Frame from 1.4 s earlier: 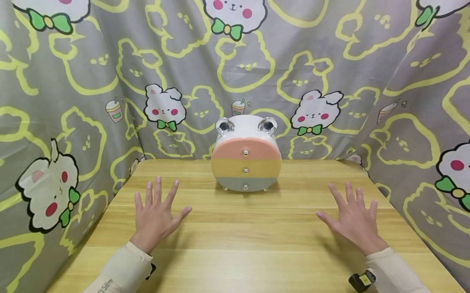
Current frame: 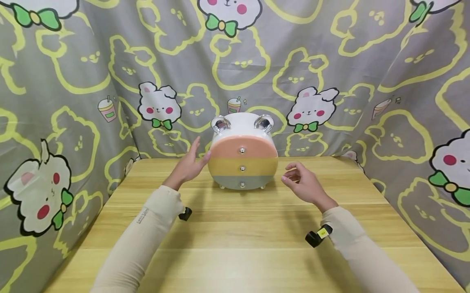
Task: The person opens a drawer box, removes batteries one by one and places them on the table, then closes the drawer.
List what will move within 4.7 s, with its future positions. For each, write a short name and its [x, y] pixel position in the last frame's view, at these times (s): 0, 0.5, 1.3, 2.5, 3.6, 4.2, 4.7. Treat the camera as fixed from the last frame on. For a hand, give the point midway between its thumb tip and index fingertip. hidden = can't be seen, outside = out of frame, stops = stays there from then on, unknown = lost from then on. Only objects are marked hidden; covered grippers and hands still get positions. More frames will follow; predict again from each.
left hand: [204, 144] [208, 131] [213, 123] [220, 123] [222, 129] [222, 133] [222, 134]
right hand: [285, 175] [269, 167] [251, 159] [240, 153] stops

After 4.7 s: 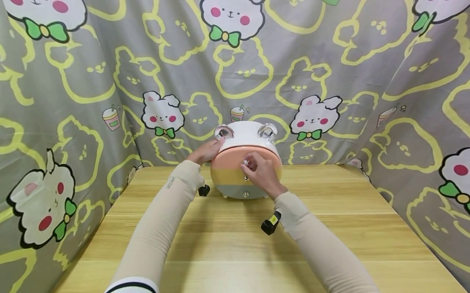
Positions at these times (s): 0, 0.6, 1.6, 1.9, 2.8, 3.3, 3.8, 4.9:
pink drawer with silver knob: [245, 156] [245, 158] [246, 161] [246, 162] [246, 165] [246, 166] [246, 168] [247, 171]
right hand: [244, 163] [245, 166] [245, 172] [245, 174] [245, 179] [245, 181] [246, 184] [247, 188]

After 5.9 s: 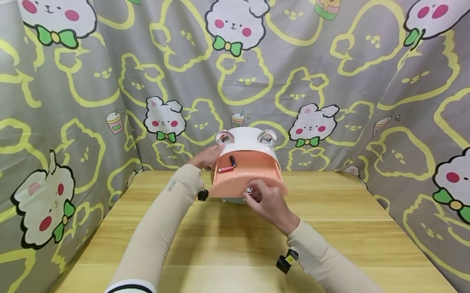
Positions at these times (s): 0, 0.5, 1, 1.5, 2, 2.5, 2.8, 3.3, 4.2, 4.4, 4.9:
right hand: [247, 194] [247, 195] [247, 196] [246, 197] [246, 198] [246, 198] [246, 197] [248, 195] [252, 188] [254, 187] [257, 178]

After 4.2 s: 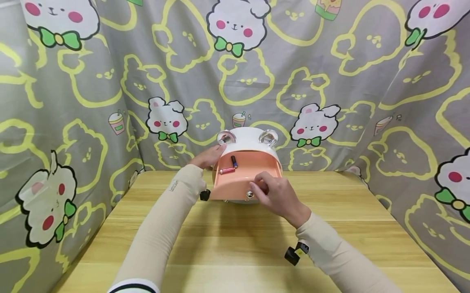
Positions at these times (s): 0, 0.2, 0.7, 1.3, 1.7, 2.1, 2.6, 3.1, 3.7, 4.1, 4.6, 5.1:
right hand: [254, 187] [255, 186] [259, 178] [260, 171] [260, 166] [261, 162] [263, 158] [264, 155] [262, 153] stops

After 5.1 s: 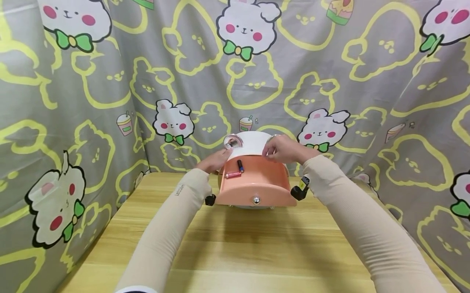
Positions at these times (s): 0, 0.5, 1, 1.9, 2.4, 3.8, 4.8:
right hand: [267, 157] [260, 158] [256, 159] [251, 163] [249, 168] [248, 175] [253, 172]

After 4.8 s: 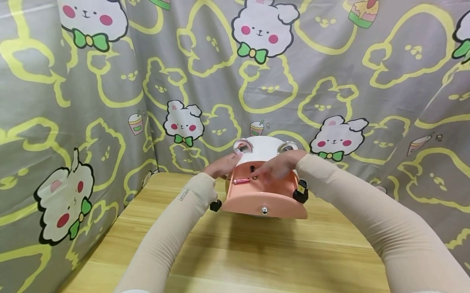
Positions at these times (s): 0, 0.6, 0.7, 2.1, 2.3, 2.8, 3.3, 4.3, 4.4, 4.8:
black and blue battery: [253, 171] [257, 174] [257, 176] [264, 182] [266, 181] [270, 183] [271, 183] [272, 180] stops
right hand: [263, 179] [263, 183] [262, 183] [271, 191] [272, 190] [274, 192] [275, 192] [271, 184] stops

